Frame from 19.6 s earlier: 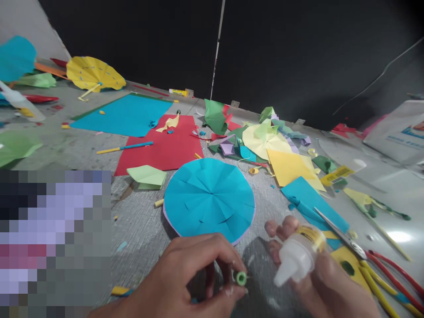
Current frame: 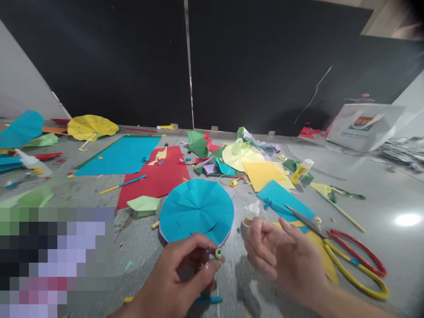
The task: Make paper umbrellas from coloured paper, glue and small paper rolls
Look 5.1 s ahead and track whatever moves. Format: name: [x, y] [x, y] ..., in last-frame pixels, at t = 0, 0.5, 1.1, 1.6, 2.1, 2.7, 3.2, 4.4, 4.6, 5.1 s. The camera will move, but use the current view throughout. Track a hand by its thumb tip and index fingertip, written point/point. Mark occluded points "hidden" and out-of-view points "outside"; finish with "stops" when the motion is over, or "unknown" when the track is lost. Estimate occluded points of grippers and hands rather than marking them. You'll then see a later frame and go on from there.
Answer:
small green paper roll: [219, 254] [224, 266] [222, 272] [221, 268] [220, 270] [220, 271] [220, 273] [221, 273] [219, 269] [218, 268]
left hand: [221, 257]/[217, 258] [222, 270]/[225, 273] [218, 273]/[228, 278] [217, 268]/[233, 274] [218, 269]/[220, 277] [210, 269]/[221, 275] [210, 270]/[218, 281] [210, 274]/[218, 283] [208, 271]/[220, 276] [213, 267]/[216, 280]
right hand: [277, 216]/[262, 249] [235, 261]/[235, 256] [240, 256]/[235, 247] [239, 261]/[232, 243] [240, 262]/[231, 246] [239, 263]/[231, 247] [240, 263]/[231, 248] [236, 265]/[229, 248] [236, 266]/[229, 250] [237, 270]/[229, 250]

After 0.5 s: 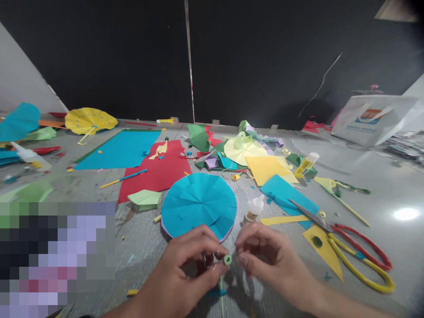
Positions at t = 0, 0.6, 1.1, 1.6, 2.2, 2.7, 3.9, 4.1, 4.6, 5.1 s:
small green paper roll: [227, 260] [225, 265] [224, 261] [223, 263] [223, 264] [223, 266] [224, 266] [222, 263] [221, 262] [222, 268]
left hand: [226, 264]/[229, 267] [221, 266]/[231, 271] [220, 261]/[236, 268] [221, 262]/[223, 270] [213, 262]/[224, 269] [213, 263]/[221, 274] [213, 267]/[221, 276] [211, 264]/[224, 269] [216, 260]/[220, 273] [212, 262]/[219, 271]
right hand: [239, 255]/[239, 250] [244, 250]/[239, 241] [243, 255]/[236, 237] [244, 256]/[235, 240] [243, 257]/[235, 241] [244, 257]/[235, 242] [240, 259]/[233, 242] stops

